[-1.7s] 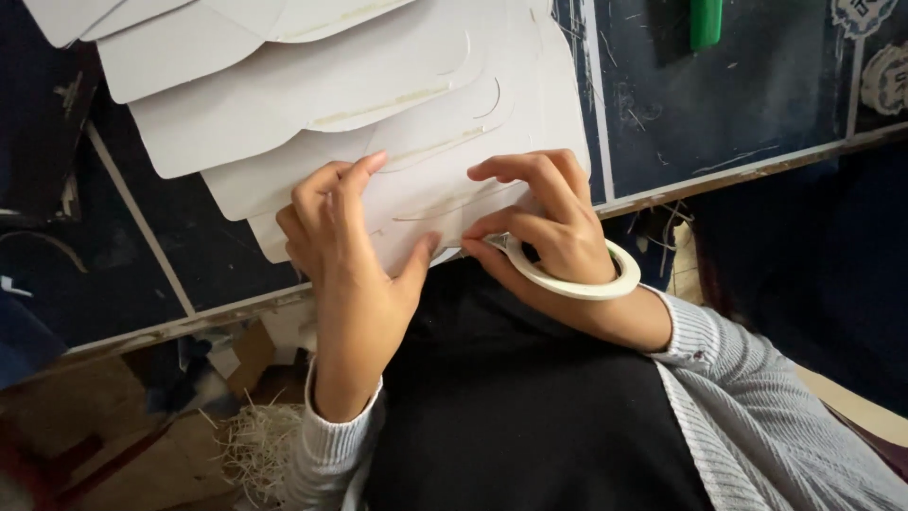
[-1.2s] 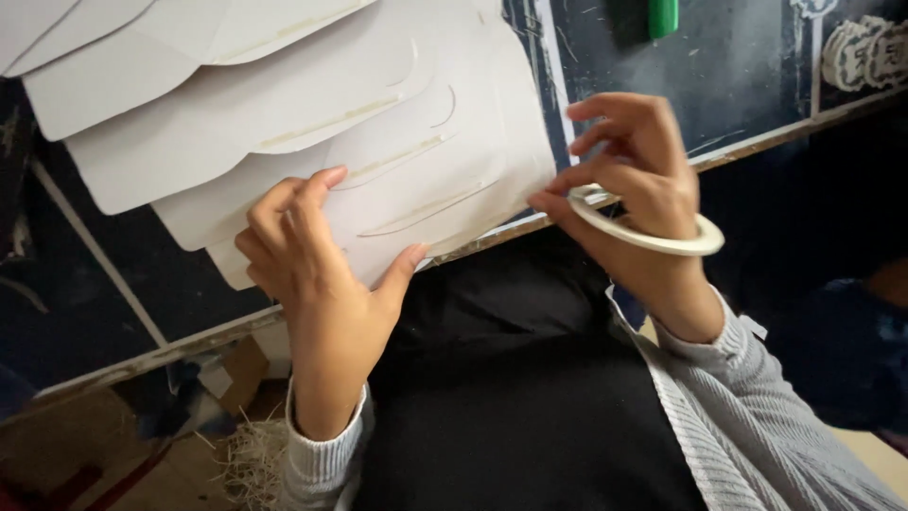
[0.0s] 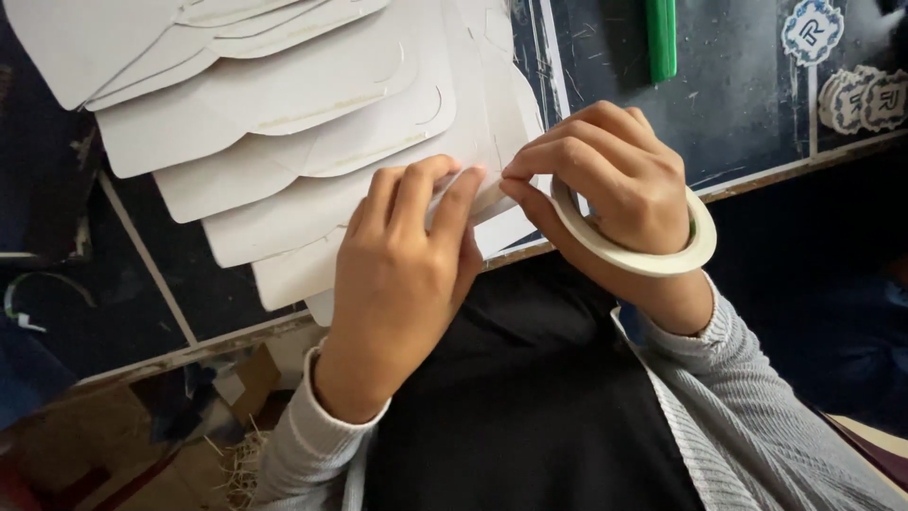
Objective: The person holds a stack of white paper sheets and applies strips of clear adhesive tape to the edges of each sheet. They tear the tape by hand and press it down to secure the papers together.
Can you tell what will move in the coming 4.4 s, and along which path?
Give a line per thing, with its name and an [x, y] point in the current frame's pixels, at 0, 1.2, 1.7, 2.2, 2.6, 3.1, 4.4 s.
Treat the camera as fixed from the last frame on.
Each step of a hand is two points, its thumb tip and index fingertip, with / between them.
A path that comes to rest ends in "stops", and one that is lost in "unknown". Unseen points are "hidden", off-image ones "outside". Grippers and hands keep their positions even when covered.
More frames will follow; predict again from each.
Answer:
roll of white tape: [634, 227] [620, 236] [601, 237] [552, 279] [515, 278] [598, 243] [668, 181]
stack of white paper sheets: [340, 142] [313, 128] [335, 138] [337, 150] [334, 150] [331, 155] [344, 128]
left hand: [464, 212]/[481, 170] [388, 166]/[393, 133] [462, 194]/[425, 132] [398, 209]/[378, 160] [386, 243]/[349, 211] [403, 248]/[342, 215] [419, 211]/[398, 126]
right hand: [503, 171]/[521, 175] [495, 180]/[505, 182] [489, 176]/[499, 149] [448, 239]/[453, 230] [404, 242]/[423, 247] [490, 203]/[516, 200] [485, 130]/[527, 133]

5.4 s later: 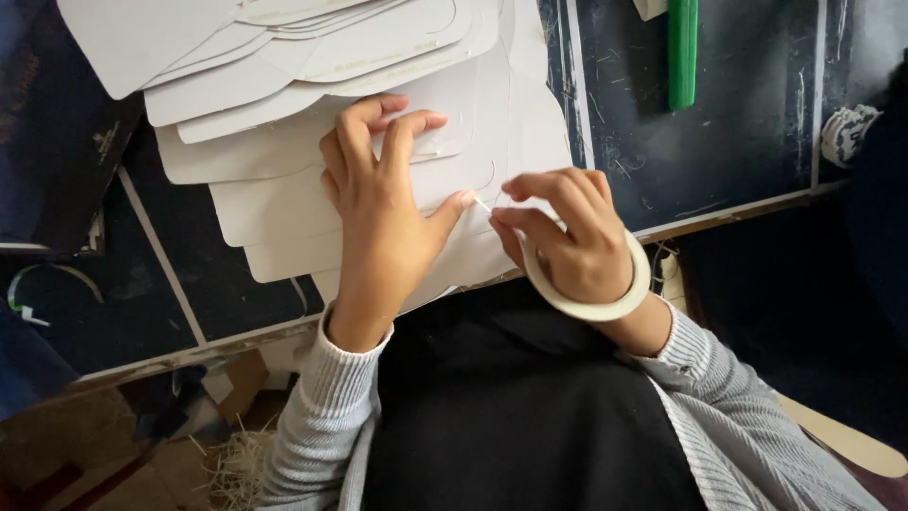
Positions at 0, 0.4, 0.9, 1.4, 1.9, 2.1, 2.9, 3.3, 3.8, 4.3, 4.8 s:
roll of white tape: [587, 270] [569, 282] [560, 298] [513, 291] [584, 278] [587, 266] [598, 299] [569, 313] [642, 298] [647, 291] [639, 268]
stack of white paper sheets: [362, 135] [348, 138] [355, 150] [363, 161] [356, 158] [355, 158] [377, 165] [386, 174] [378, 165] [386, 172] [371, 160]
left hand: [472, 206]/[440, 130] [476, 201]/[422, 129] [425, 198]/[402, 143] [384, 240]/[350, 203] [397, 243]/[347, 205] [398, 244]/[350, 207] [488, 224]/[444, 174] [448, 268]/[409, 219] [459, 279]/[395, 225] [524, 252]/[499, 212] [458, 226]/[497, 181]
right hand: [497, 210]/[506, 218] [495, 218]/[500, 215] [467, 250]/[473, 233] [406, 252]/[416, 249] [472, 231]/[492, 219] [494, 216]/[518, 220] [516, 247]/[522, 243] [468, 281]/[483, 281] [528, 264]/[544, 253] [553, 234]/[581, 242] [539, 221]/[543, 216]

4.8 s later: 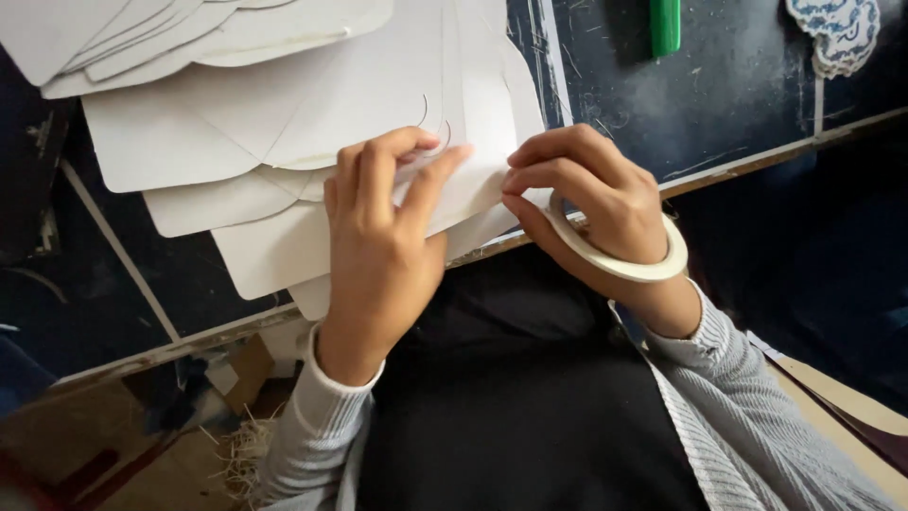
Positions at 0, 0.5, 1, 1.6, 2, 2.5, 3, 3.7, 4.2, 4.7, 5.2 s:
roll of white tape: [617, 234] [655, 239] [591, 217] [582, 277] [500, 281] [609, 250] [594, 246] [608, 225] [617, 275] [552, 280] [652, 235]
stack of white paper sheets: [319, 135] [315, 132] [317, 120] [313, 128] [317, 143] [323, 141] [328, 142] [324, 119] [329, 132] [339, 143] [339, 133]
left hand: [424, 201]/[458, 149] [467, 213]/[455, 139] [445, 177]/[421, 127] [429, 184]/[390, 133] [368, 239]/[316, 202] [396, 244]/[320, 204] [461, 214]/[403, 173] [469, 182]/[431, 108] [457, 190]/[420, 123] [423, 259]/[368, 208] [435, 259]/[364, 203]
right hand: [507, 189]/[511, 185] [499, 165]/[518, 164] [483, 162]/[487, 161] [478, 225]/[484, 210] [386, 246]/[397, 244] [486, 202]/[507, 194] [487, 188]/[521, 195] [495, 158]/[499, 139] [514, 227]/[524, 222] [442, 259]/[460, 258] [537, 205]/[559, 202]

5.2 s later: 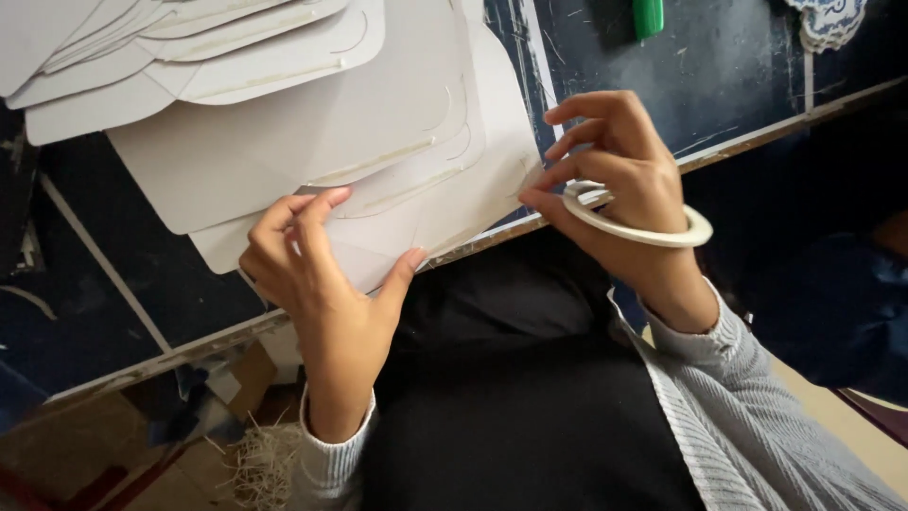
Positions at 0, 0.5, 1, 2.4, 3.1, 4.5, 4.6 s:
roll of white tape: [637, 216] [643, 230] [602, 201] [617, 233] [639, 245] stops
stack of white paper sheets: [312, 128] [307, 130] [298, 126] [306, 142] [294, 130] [315, 118] [313, 119]
left hand: [421, 252]/[342, 198] [509, 221]/[455, 150] [456, 182]/[428, 114] [414, 256]/[338, 209] [428, 177]/[445, 150] [470, 195]/[438, 115] [463, 182]/[437, 125]
right hand: [519, 191]/[541, 187] [517, 188]/[550, 193] [487, 167]/[492, 164] [491, 214]/[514, 204] [503, 186]/[529, 185] [524, 196]/[537, 195] [520, 197]/[533, 194]

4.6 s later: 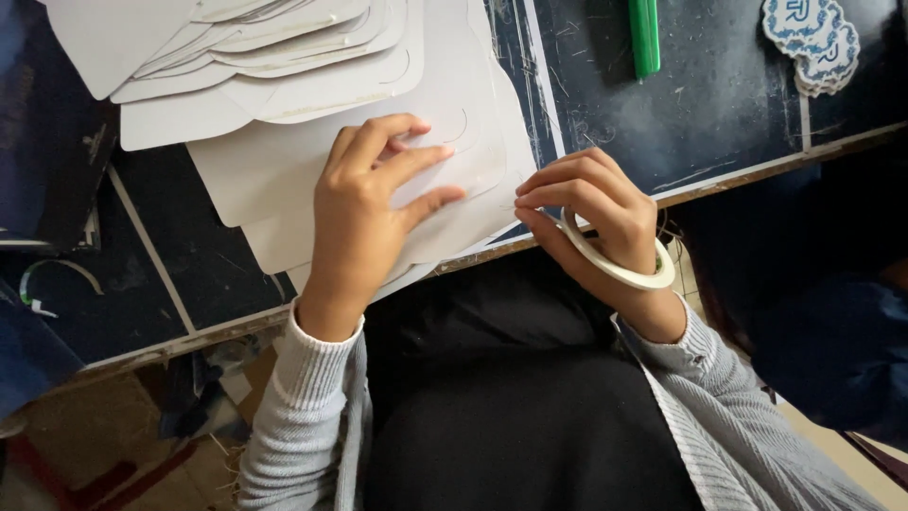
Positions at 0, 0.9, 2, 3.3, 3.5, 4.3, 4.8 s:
roll of white tape: [617, 248] [563, 249] [574, 211] [525, 278] [523, 283] [611, 255] [572, 220]
stack of white paper sheets: [340, 131] [333, 128] [335, 132] [353, 158] [349, 158] [348, 139] [327, 136]
left hand: [467, 193]/[446, 142] [410, 185]/[345, 110] [387, 225]/[334, 180] [403, 255]/[358, 210] [421, 252]/[360, 208] [501, 238]/[467, 167] [403, 199]/[406, 125]
right hand: [514, 207]/[525, 204] [456, 204]/[452, 196] [481, 175]/[502, 179] [421, 257]/[440, 255] [421, 252]/[442, 250] [510, 202]/[535, 207] [476, 181]/[478, 178]

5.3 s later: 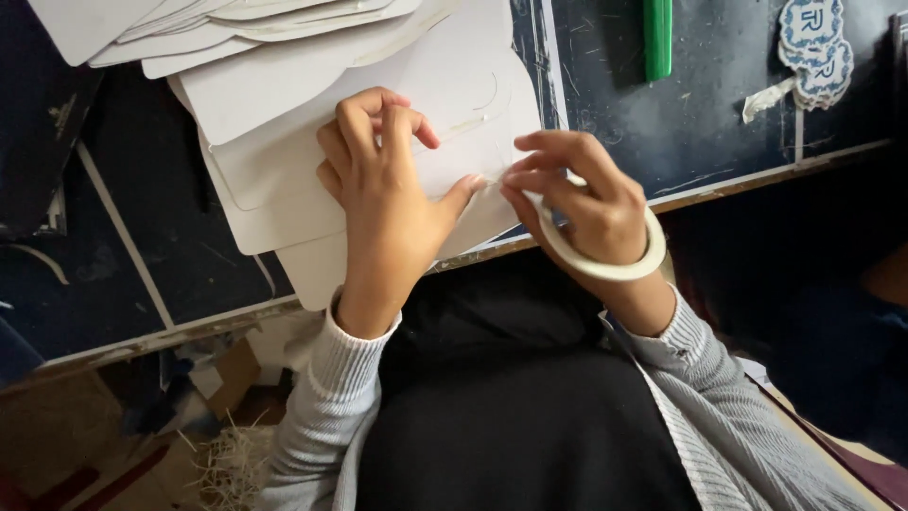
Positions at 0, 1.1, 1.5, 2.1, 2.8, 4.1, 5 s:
roll of white tape: [602, 234] [601, 258] [620, 243] [594, 221] [605, 268] [617, 237] [625, 211]
stack of white paper sheets: [348, 128] [344, 134] [349, 131] [330, 113] [336, 125] [349, 121] [333, 108]
left hand: [476, 187]/[423, 146] [435, 252]/[366, 196] [475, 234]/[419, 167] [475, 190]/[443, 110] [476, 187]/[436, 115] [481, 237]/[431, 166] [483, 201]/[466, 142]
right hand: [503, 182]/[518, 186] [490, 229]/[501, 212] [526, 201]/[548, 207] [494, 178]/[499, 171] [507, 207]/[522, 211] [525, 203]/[544, 205] [492, 161]/[514, 163]

